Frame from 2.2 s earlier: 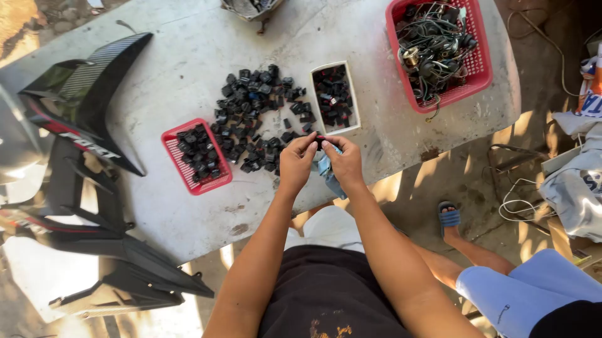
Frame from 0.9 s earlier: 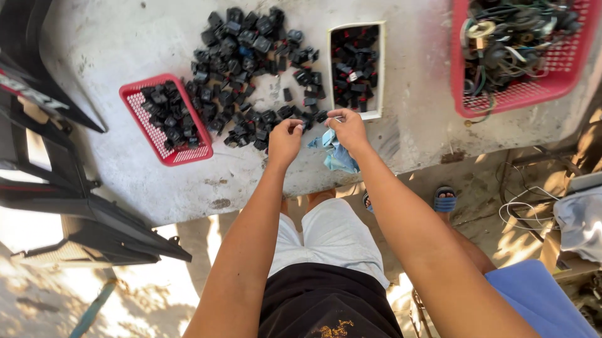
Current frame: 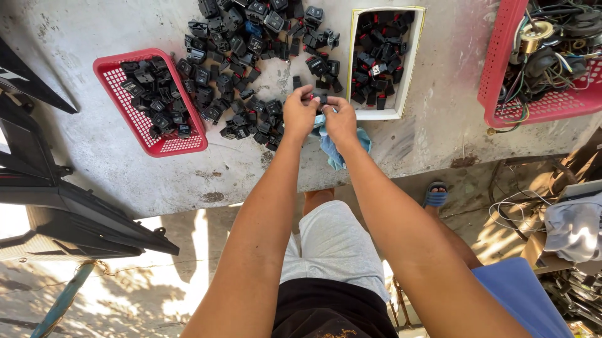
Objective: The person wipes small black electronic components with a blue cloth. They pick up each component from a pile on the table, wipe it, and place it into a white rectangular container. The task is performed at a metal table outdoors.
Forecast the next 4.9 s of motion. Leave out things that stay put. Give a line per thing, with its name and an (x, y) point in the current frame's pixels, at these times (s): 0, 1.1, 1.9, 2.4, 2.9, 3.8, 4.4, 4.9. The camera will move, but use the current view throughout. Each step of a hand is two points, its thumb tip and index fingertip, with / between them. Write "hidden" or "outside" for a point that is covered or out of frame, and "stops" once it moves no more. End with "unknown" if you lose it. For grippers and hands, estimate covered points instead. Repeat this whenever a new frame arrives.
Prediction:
blue cloth: (337, 147) (324, 218) outside outside outside outside outside outside
small black electronic component: (315, 99) (270, 209) outside outside outside outside outside outside
left hand: (319, 100)/(311, 87) (279, 232)/(256, 180) outside outside outside unknown
right hand: (326, 108)/(324, 100) (327, 210)/(364, 139) outside outside outside outside unknown

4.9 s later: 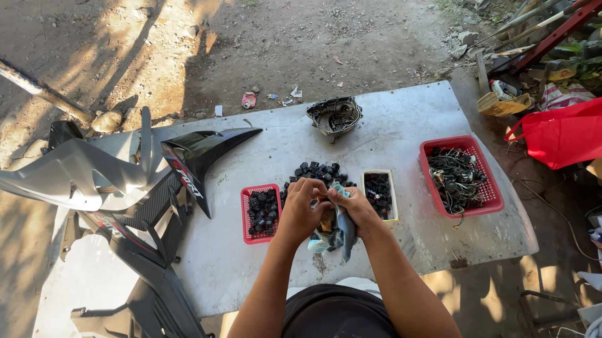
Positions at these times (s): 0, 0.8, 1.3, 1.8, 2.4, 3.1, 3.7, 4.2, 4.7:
blue cloth: (338, 225) (335, 218) (336, 221) (336, 225) (341, 224) (333, 209) (340, 213) (352, 215) (350, 215)
small black electronic component: (324, 197) (324, 188) (324, 189) (325, 191) (324, 195) (319, 192) (327, 195) (340, 192) (337, 195)
left hand: (329, 205)/(324, 194) (326, 194)/(318, 184) (327, 194)/(324, 183) (335, 200)/(329, 188) (336, 202)/(326, 196) (326, 195)/(324, 188) (331, 198)/(327, 195) (345, 195)/(340, 196) (342, 196)/(338, 197)
right hand: (328, 187)/(333, 204) (328, 184)/(323, 186) (332, 187)/(326, 188) (332, 183)/(328, 189) (328, 187)/(324, 189) (328, 181)/(334, 191) (334, 196)/(334, 189) (345, 184)/(352, 188) (342, 184)/(352, 192)

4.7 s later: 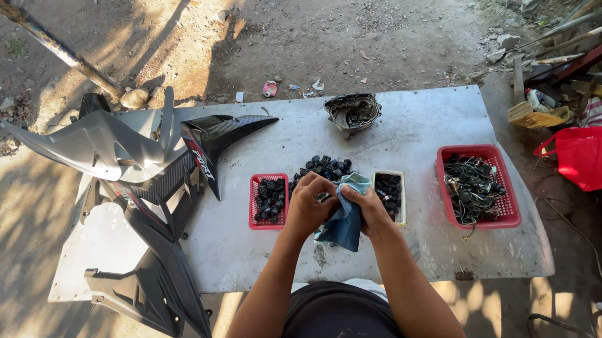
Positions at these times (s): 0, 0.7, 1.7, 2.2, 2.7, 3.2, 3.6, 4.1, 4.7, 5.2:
blue cloth: (345, 216) (334, 217) (331, 205) (338, 206) (322, 196) (333, 213) (327, 208) (327, 211) (327, 215) (321, 219)
small black electronic component: (334, 194) (323, 193) (323, 173) (323, 182) (313, 187) (326, 187) (324, 187) (330, 188) (324, 195) (314, 200)
left hand: (338, 195)/(333, 196) (325, 198)/(320, 197) (328, 177)/(316, 173) (319, 176)/(321, 171) (319, 183)/(319, 180) (327, 187)/(328, 187) (327, 184)/(329, 185) (330, 187)/(329, 182) (324, 195)/(322, 190) (315, 201)/(315, 190)
right hand: (341, 183)/(351, 192) (330, 186)/(338, 195) (326, 174)/(327, 181) (334, 175)/(329, 179) (327, 190)/(324, 178) (335, 183)/(333, 187) (327, 183)/(332, 200) (338, 184)/(333, 183) (337, 189)/(330, 192) (325, 188)/(324, 208)

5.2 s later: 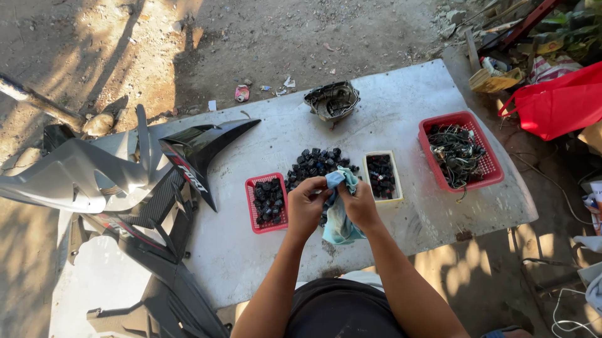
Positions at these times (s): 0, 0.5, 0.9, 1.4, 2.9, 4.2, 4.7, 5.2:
blue cloth: (340, 207) (326, 215) (328, 219) (343, 214) (378, 237) (347, 238) (348, 242) (344, 223)
small black electronic component: (328, 191) (321, 197) (323, 197) (338, 193) (380, 214) hidden hidden hidden
small black electronic component: hidden hidden hidden hidden hidden (325, 219) (329, 224) (335, 206)
left hand: (330, 191)/(328, 181) (321, 195)/(322, 186) (324, 196)/(325, 189) (341, 192)/(341, 184) (378, 216)/(378, 207) (326, 219)/(320, 219) (329, 225)/(322, 220) (330, 205)/(331, 204)
right hand: (337, 177)/(340, 197) (328, 185)/(339, 201) (326, 182)/(338, 200) (342, 174)/(352, 194) (382, 217)/(381, 218) (338, 221)/(339, 214) (334, 225)/(332, 219) (337, 204)/(336, 204)

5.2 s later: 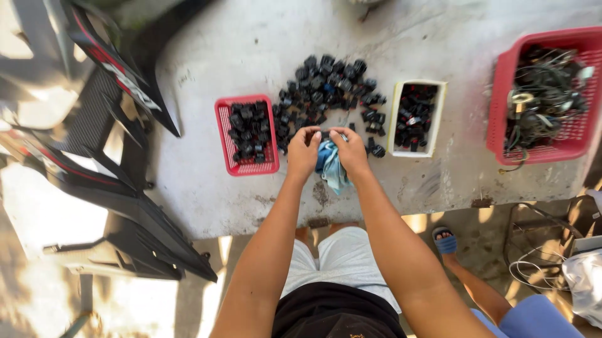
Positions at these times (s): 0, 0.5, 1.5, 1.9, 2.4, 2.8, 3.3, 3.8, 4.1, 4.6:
blue cloth: (332, 164) (349, 173) (383, 157) (387, 144) (399, 163) (397, 161) (383, 154) (392, 163) (389, 160) (392, 167)
small black electronic component: (325, 135) (332, 143) (364, 161) (373, 147) (384, 148) (392, 146) (383, 140) (388, 147) stops
left hand: (317, 134)/(319, 129) (330, 145)/(337, 135) (377, 188)/(381, 181) (391, 183)/(388, 172) (391, 169)/(389, 163) (399, 175)/(399, 169) (396, 173)/(389, 167) (392, 176)/(392, 171) (394, 186)/(399, 179) (389, 175)/(396, 172)
right hand: (329, 134)/(327, 130) (352, 143)/(355, 132) (391, 171)/(400, 123) (401, 149)/(389, 113) (399, 156)/(394, 158) (410, 143)/(403, 149) (403, 138)/(393, 133) (394, 152)/(391, 142) (398, 149)/(391, 136) (396, 150)/(392, 134)

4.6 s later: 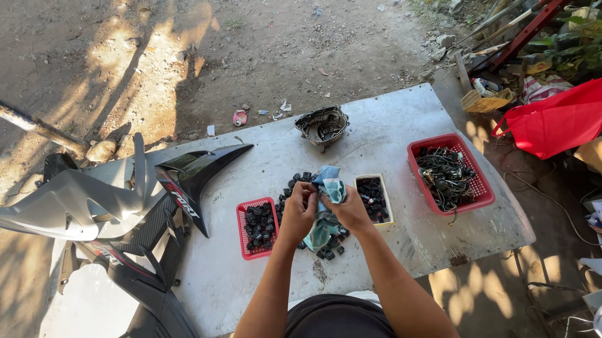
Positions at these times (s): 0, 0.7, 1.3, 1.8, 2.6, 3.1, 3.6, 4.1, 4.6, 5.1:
blue cloth: (326, 207) (327, 208) (329, 207) (336, 202) (328, 204) (337, 198) (330, 205) (335, 202) (336, 196) (334, 202)
small black electronic component: (315, 191) (317, 192) (319, 192) (322, 195) (320, 195) (318, 195) (321, 197) (326, 194) (325, 193) (328, 199)
left hand: (313, 193)/(316, 192) (313, 193)/(319, 192) (317, 196)/(321, 193) (325, 200)/(324, 189) (319, 198)/(322, 194) (321, 198)/(321, 192) (323, 200)/(324, 195) (327, 198)/(328, 191) (320, 194)/(328, 187) (323, 198)/(329, 193)
right hand: (324, 196)/(322, 191) (324, 198)/(323, 197) (332, 193)/(328, 194) (341, 187)/(338, 191) (329, 196)/(328, 200) (342, 185)/(340, 189) (331, 197)/(329, 199) (337, 190)/(339, 196) (335, 186)/(335, 186) (334, 197)/(334, 190)

